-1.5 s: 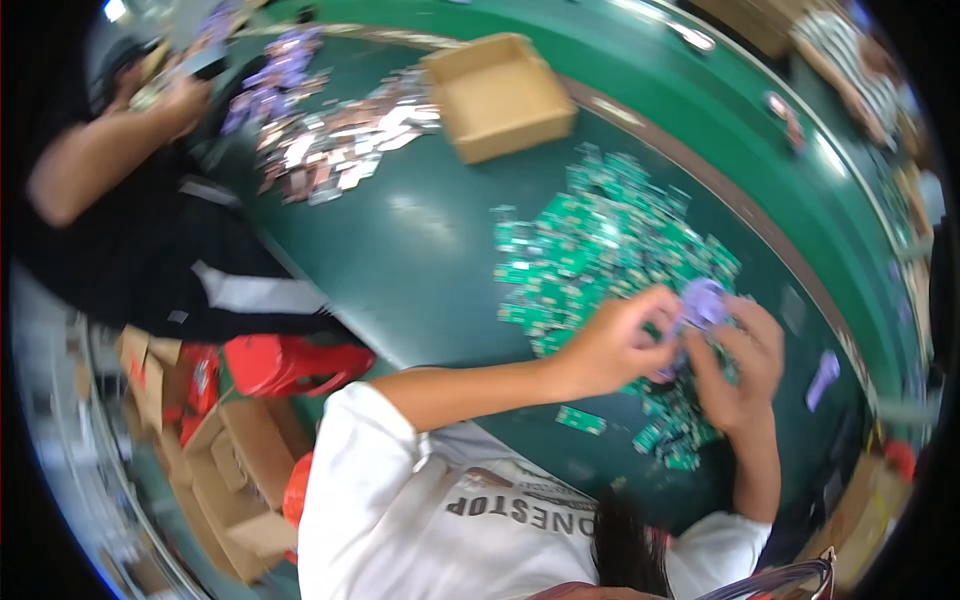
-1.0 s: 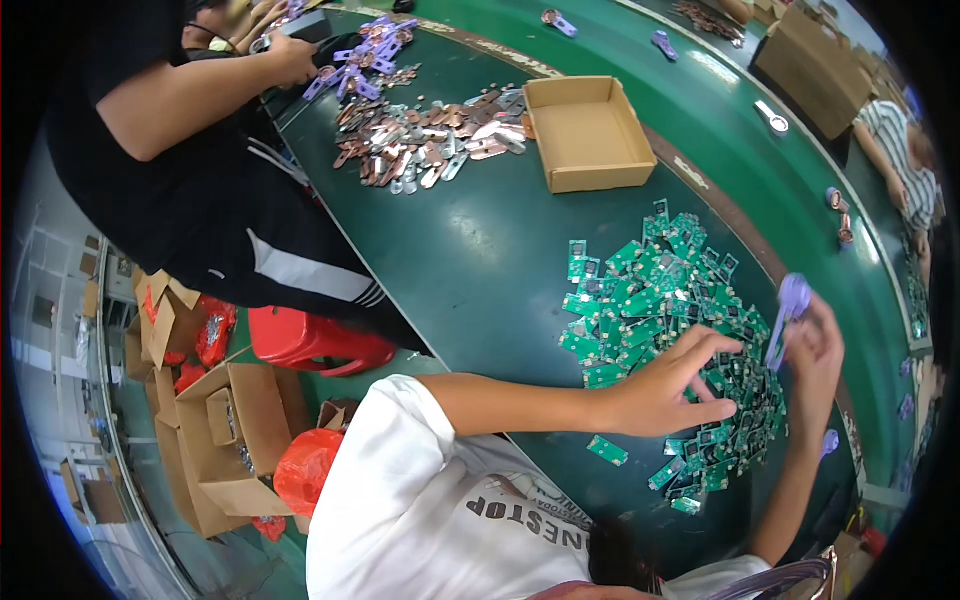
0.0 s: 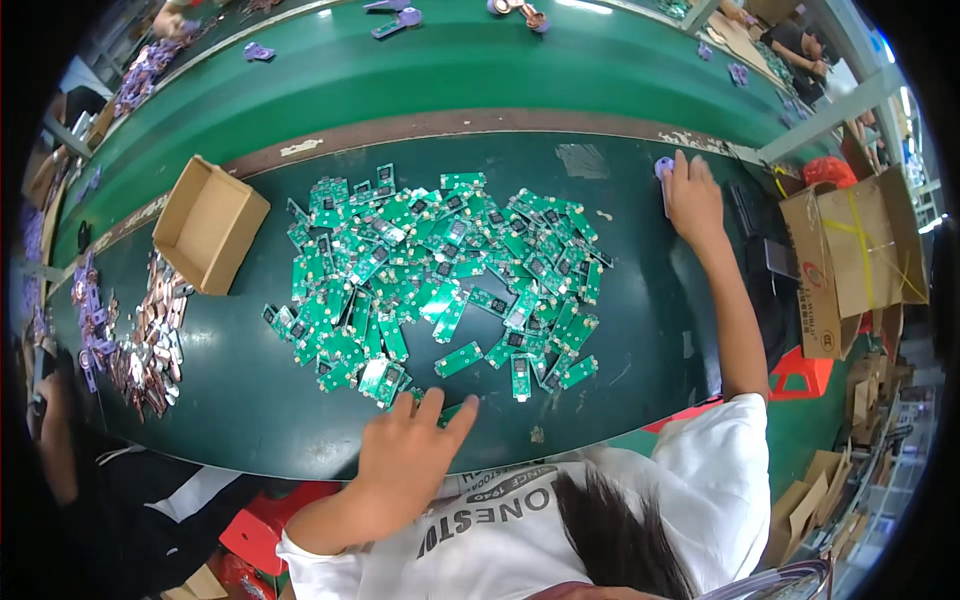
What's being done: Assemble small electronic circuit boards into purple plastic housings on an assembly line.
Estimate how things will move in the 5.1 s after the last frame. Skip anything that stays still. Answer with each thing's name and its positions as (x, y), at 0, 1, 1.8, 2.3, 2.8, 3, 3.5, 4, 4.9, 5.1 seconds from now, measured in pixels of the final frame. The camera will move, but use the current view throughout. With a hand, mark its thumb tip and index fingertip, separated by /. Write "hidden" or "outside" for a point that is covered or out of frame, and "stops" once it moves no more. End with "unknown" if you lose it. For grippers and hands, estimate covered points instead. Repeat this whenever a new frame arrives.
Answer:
purple plastic fan housing: (665, 174) (453, 231) (459, 229) (494, 210) (475, 219) (472, 241) (482, 215) (476, 229) stops
small green circuit board: (451, 412) hidden hidden (437, 274) (386, 269) (404, 279) (426, 271) stops
left hand: (440, 440)/(467, 407) (444, 286)/(424, 272) (429, 276)/(419, 262) (429, 285)/(432, 269) (408, 262)/(377, 256) (422, 273)/(387, 248) (432, 273)/(418, 273) (433, 284)/(420, 284) stops
right hand: (661, 172)/(675, 148) (453, 249)/(418, 223) (441, 270)/(438, 266) (457, 266)/(457, 259) (447, 269)/(454, 265) (445, 278)/(447, 275) (446, 263)/(452, 260) (444, 276)/(451, 275) stops

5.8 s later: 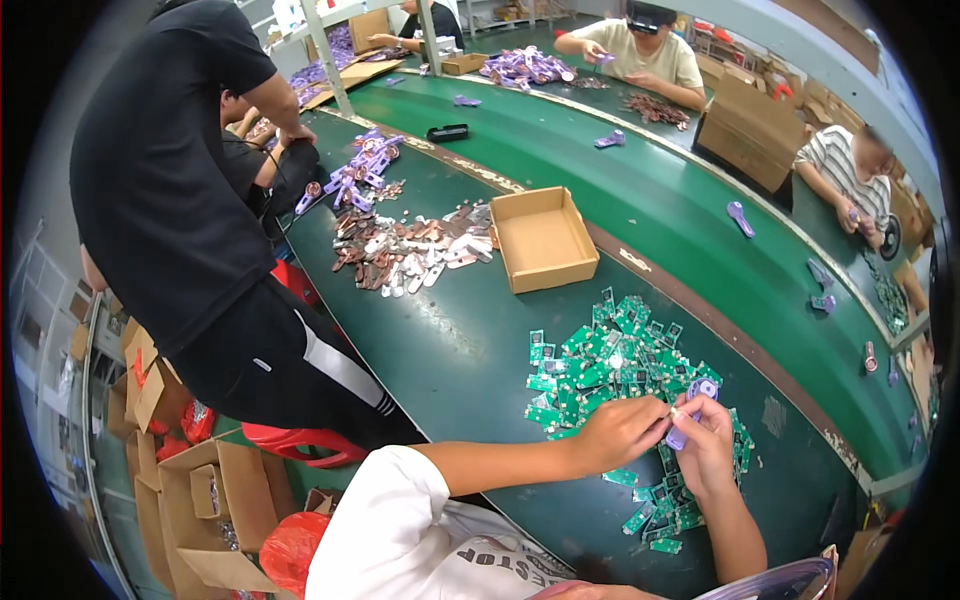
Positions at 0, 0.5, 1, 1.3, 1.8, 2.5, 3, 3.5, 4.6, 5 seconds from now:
purple plastic fan housing: (691, 409) (697, 402) (686, 400) (718, 382) (692, 387) (712, 386) (710, 385) (709, 385) (713, 314) (764, 245)
small green circuit board: hidden hidden hidden hidden (674, 419) (671, 406) (664, 415) (667, 420) (713, 326) hidden
left hand: (662, 423)/(662, 413) (670, 411)/(665, 400) (670, 415)/(667, 407) (672, 394)/(667, 396) (676, 426)/(670, 431) (667, 406)/(661, 405) (666, 405)/(660, 408) (666, 411)/(660, 413) (668, 427)/(676, 387) (600, 526)/(596, 512)
right hand: (677, 415)/(684, 415) (684, 402)/(686, 403) (682, 404)/(686, 407) (697, 393)/(693, 378) (700, 412)/(697, 396) (688, 414)/(687, 402) (688, 411)/(686, 399) (689, 410)/(688, 400) (718, 318)/(725, 302) (737, 336)/(745, 315)

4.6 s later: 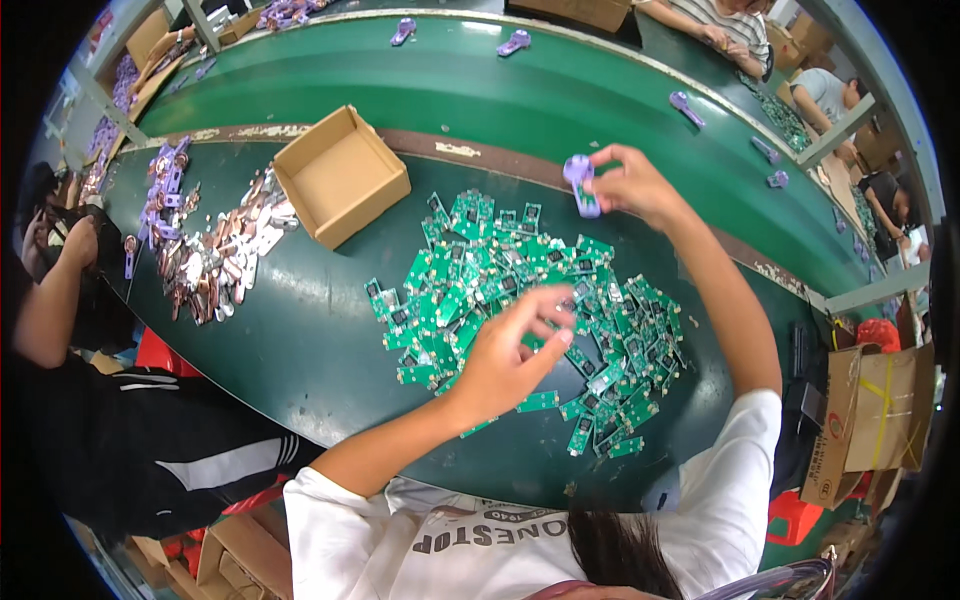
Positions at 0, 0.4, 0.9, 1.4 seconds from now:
purple plastic fan housing: (581, 184) (623, 88) stops
left hand: (570, 340)/(562, 289) (503, 563)/(485, 559) outside outside
right hand: (590, 184)/(593, 162) (620, 197)/(623, 171) (688, 232)/(689, 219) (696, 225)/(696, 212)

